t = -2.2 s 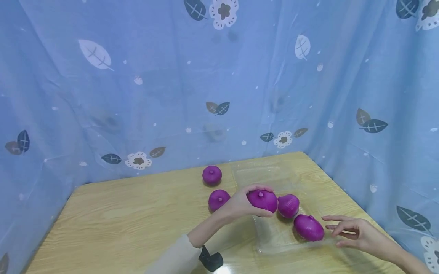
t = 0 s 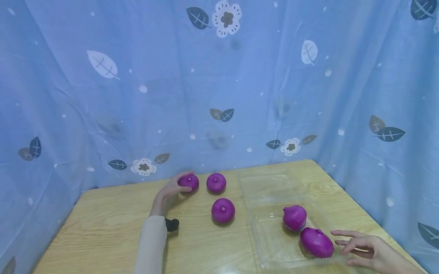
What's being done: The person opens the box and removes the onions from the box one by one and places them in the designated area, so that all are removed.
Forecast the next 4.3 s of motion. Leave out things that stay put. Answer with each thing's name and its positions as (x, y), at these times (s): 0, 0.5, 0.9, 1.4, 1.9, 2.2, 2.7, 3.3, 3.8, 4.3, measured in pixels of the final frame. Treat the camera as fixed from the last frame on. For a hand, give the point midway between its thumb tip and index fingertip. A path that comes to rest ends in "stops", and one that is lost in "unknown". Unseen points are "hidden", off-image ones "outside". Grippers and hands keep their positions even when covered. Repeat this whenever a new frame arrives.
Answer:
purple onion: (294, 218) (294, 218) (294, 218) (294, 218) (294, 218) (294, 218) (294, 218) (295, 216) (300, 217) (307, 216)
left hand: (192, 182) (190, 179) (188, 177) (184, 178) (187, 178) (217, 199) (274, 217) (288, 217) (299, 219) (307, 216)

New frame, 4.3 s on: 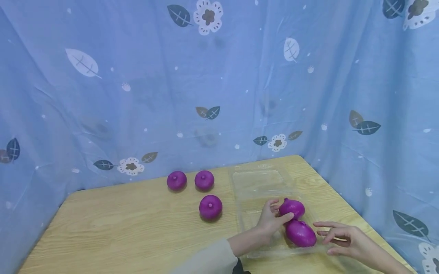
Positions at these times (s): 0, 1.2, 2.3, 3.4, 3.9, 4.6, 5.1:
purple onion: (292, 210) (291, 209) (292, 208) (287, 206) (275, 206) (246, 239) (203, 238)
left hand: (291, 210) (291, 208) (295, 206) (293, 204) (285, 207) (260, 242) (214, 240)

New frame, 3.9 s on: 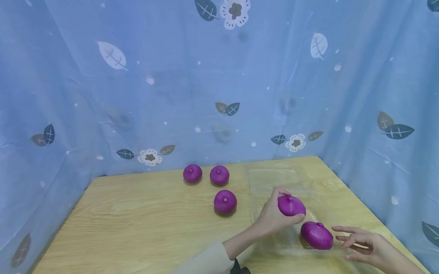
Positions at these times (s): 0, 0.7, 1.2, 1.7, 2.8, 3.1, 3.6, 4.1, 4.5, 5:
purple onion: (292, 207) (260, 237) (217, 232) (196, 218) (193, 207) (196, 204) (194, 203) (193, 203) (191, 203) (188, 202)
left hand: (302, 208) (274, 241) (229, 235) (205, 223) (196, 207) (199, 204) (197, 204) (195, 202) (193, 202) (189, 202)

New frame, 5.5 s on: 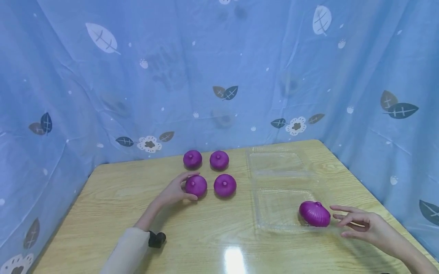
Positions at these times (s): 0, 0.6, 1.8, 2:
left hand: (199, 186) (201, 174) (328, 217) unknown

